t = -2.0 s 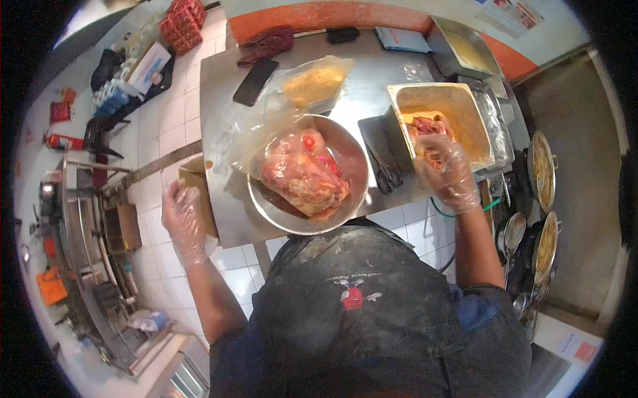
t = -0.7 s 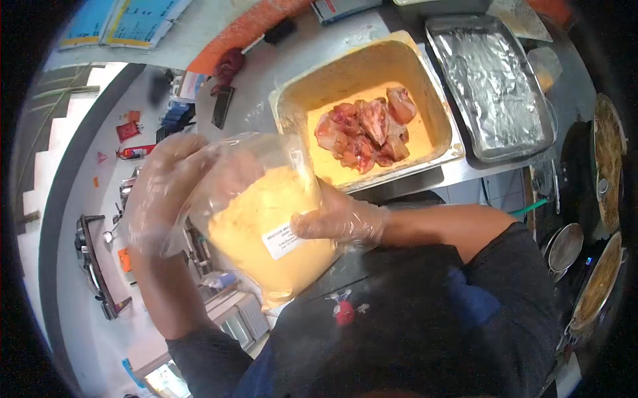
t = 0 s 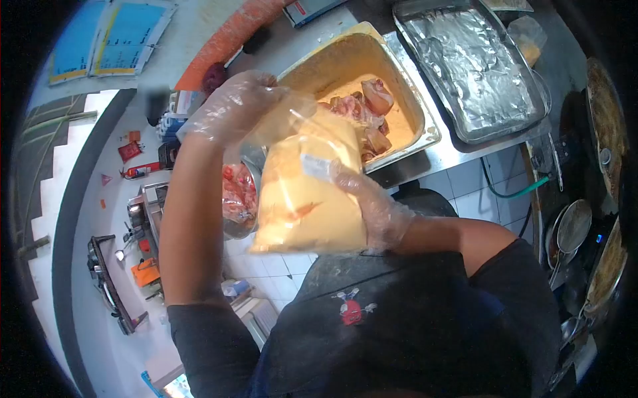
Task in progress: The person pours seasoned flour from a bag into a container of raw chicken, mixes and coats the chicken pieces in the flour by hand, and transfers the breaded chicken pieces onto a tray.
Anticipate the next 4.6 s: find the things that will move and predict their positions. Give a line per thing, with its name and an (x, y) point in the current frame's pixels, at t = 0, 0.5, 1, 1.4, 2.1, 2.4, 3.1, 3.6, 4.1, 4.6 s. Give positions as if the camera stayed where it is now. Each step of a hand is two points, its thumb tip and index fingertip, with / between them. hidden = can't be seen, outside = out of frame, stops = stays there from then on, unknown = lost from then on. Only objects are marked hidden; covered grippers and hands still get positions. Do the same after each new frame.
clear bag of seasoned flour: (307, 184) (279, 184) (183, 127) (233, 131) stops
deep steel flour pan: (359, 101) (359, 101) (359, 101) (359, 101) (338, 112) (334, 113) (339, 112) (339, 122) stops
heap of chicken pieces: (365, 117) (365, 117) (365, 117) (347, 136) (371, 119) (376, 122) (373, 115) (362, 108) (355, 118) (353, 116)
left hand: (284, 96)/(274, 98) (216, 134)/(208, 143) (138, 125)/(145, 120) (199, 126)/(198, 120) (277, 173)/(266, 156) (275, 170)/(263, 153) (282, 166)/(270, 150) (309, 148)/(281, 125) (334, 136)/(295, 122) (353, 160)/(335, 149)
right hand: (336, 163)/(294, 170) (273, 208)/(273, 160) (186, 165)/(175, 118) (265, 131)/(268, 124) (327, 151)/(327, 142) (310, 140)/(310, 134) (336, 168)/(335, 158) (324, 115)/(342, 93) (316, 120)/(343, 97) (357, 162)/(372, 149)

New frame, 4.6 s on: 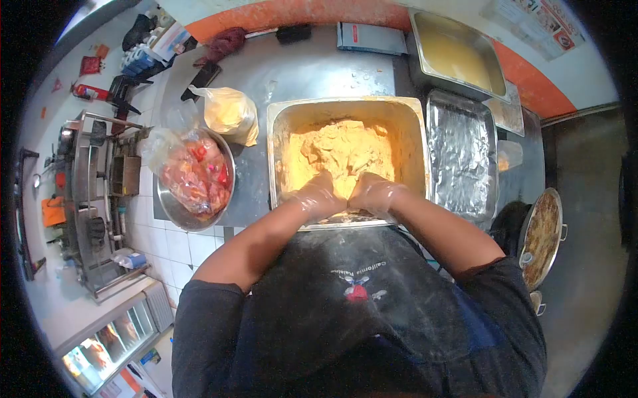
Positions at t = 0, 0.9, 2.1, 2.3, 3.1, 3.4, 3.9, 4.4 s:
heap of chicken pieces: (341, 154) (343, 155) (324, 164) (318, 170) (330, 156) (329, 158) (325, 156) (329, 142)
left hand: (347, 204)/(326, 183) (327, 190)/(301, 153) (321, 183)/(308, 148) (310, 220)/(307, 153) (324, 206)/(300, 149) (329, 208)/(312, 163) (336, 182)/(321, 147) (335, 155)/(315, 135)
right hand: (352, 207)/(361, 198) (354, 196)/(377, 179) (332, 212)/(348, 186) (338, 216)/(367, 178) (357, 206)/(368, 202) (334, 213)/(341, 206) (315, 190)/(330, 156) (332, 168)/(352, 133)

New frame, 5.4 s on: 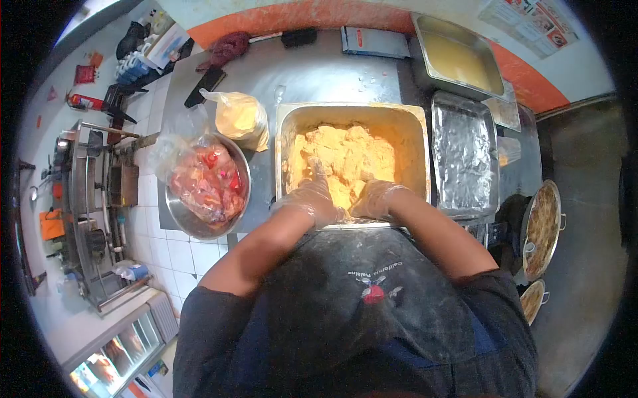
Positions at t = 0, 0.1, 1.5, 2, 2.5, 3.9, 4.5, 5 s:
heap of chicken pieces: (344, 161) (344, 161) (346, 162) (350, 151) (353, 177) (352, 164) (355, 155) (351, 179)
left hand: (338, 209)/(308, 168) (346, 210)/(318, 166) (347, 202)/(313, 154) (343, 170)/(306, 125) (352, 192)/(345, 167) (355, 192)/(327, 146) (349, 183)/(346, 151) (338, 193)/(336, 166)
right hand: (352, 215)/(370, 202) (344, 219)/(361, 204) (355, 217)/(359, 210) (368, 167)/(386, 129) (380, 195)/(384, 162) (356, 187)/(357, 171) (353, 154)/(370, 129) (379, 178)/(382, 168)

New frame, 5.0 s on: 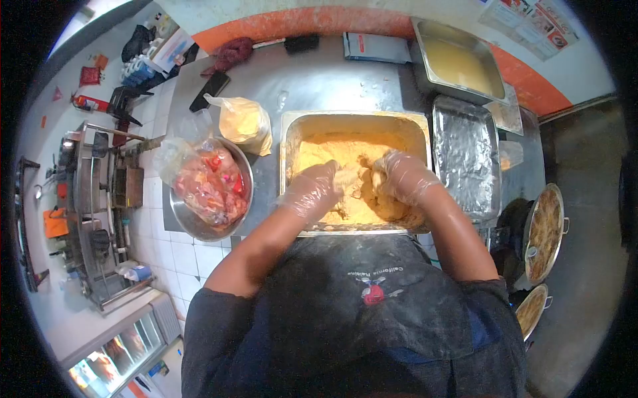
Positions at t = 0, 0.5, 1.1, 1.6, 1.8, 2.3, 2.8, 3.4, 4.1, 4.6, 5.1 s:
heap of chicken pieces: (354, 184) (357, 177) (382, 166) (378, 147) (378, 153) (400, 178) stops
floured chicken piece: hidden hidden hidden hidden hidden (407, 173) (465, 63) (452, 69) (418, 100) (357, 149) (357, 149)
floured chicken piece: hidden hidden hidden hidden hidden hidden hidden (389, 172) (384, 180) (394, 170) (435, 180)
left hand: (338, 197)/(337, 171) (325, 179)/(334, 154) (330, 186)/(330, 176) (322, 144)/(327, 122) (325, 142)/(329, 124) (313, 193)/(316, 164) (364, 169)/(374, 143) (405, 192)/(373, 153) (377, 202)/(388, 174) (384, 198)/(398, 153) (379, 199)/(381, 176)
right hand: (380, 182)/(383, 173) (372, 183)/(370, 165) (367, 178)/(375, 167) (348, 152)/(347, 157) (338, 165)/(350, 159) (419, 172)/(416, 164) (480, 64)/(477, 53) (464, 56)/(460, 51) (440, 82)/(437, 78) (404, 178)/(397, 153) (445, 177)/(442, 172)

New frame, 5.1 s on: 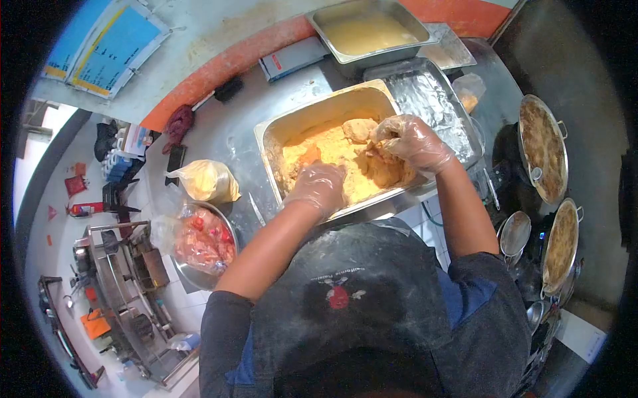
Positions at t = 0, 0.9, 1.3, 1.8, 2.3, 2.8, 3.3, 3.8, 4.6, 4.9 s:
floured chicken piece: (382, 154) (362, 144) (382, 76) (362, 41) (360, 37) (335, 80) (322, 149) stops
floured chicken piece: (359, 130) (359, 130) (359, 130) (359, 130) (359, 130) (359, 130) (362, 134) (371, 151) (355, 155) (387, 153)
left hand: (340, 196)/(336, 174) (354, 172)/(346, 129) (325, 190)/(312, 166) (312, 188)/(307, 179) (336, 191)/(320, 178) (342, 187)/(342, 171) (325, 191)/(322, 168) (311, 177)/(305, 154) (335, 175)/(328, 149) (322, 186)/(309, 153)
right hand: (388, 147)/(383, 144) (367, 150)/(363, 139) (396, 79)/(385, 71) (369, 41)/(366, 39) (366, 29)/(365, 27) (339, 69)/(337, 65) (352, 144)/(354, 136) (368, 154)/(362, 147) (350, 168)/(348, 151) (390, 142)/(387, 138)

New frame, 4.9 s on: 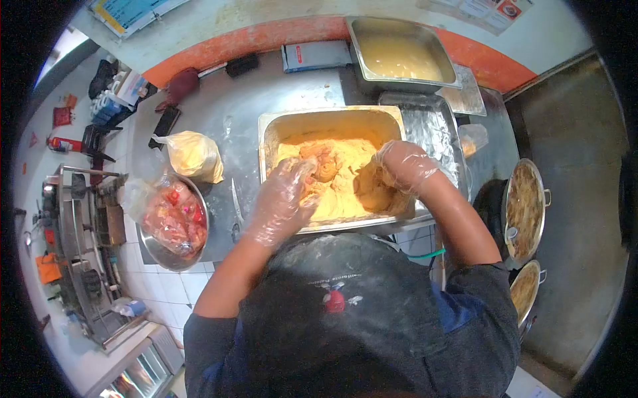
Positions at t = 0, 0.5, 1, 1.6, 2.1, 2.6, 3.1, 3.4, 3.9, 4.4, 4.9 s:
heap of chicken pieces: (337, 184) (337, 184) (337, 184) (337, 184) (337, 184) (347, 176) (349, 164) (339, 159) (323, 173) (313, 169) (330, 165)
floured chicken piece: (379, 177) (405, 81) (392, 66) (382, 59) hidden hidden hidden hidden hidden hidden hidden
left hand: (315, 198)/(313, 162) (310, 202)/(310, 177) (311, 203)/(309, 178) (304, 201)/(300, 178) (331, 189)/(334, 172) (347, 183)/(346, 179) (337, 193)/(336, 175) (315, 166)/(297, 141) (326, 175)/(309, 149) (296, 172)/(300, 144) (313, 168)/(310, 149)
right hand: (390, 171)/(387, 165) (415, 74)/(409, 70) (390, 60)/(388, 58) (389, 55)/(383, 51) (334, 159)/(325, 146) (370, 182)/(363, 169) (383, 143)/(372, 136) (386, 145)/(370, 132) (327, 205)/(324, 170) (346, 192)/(347, 180) (342, 177)/(340, 166)

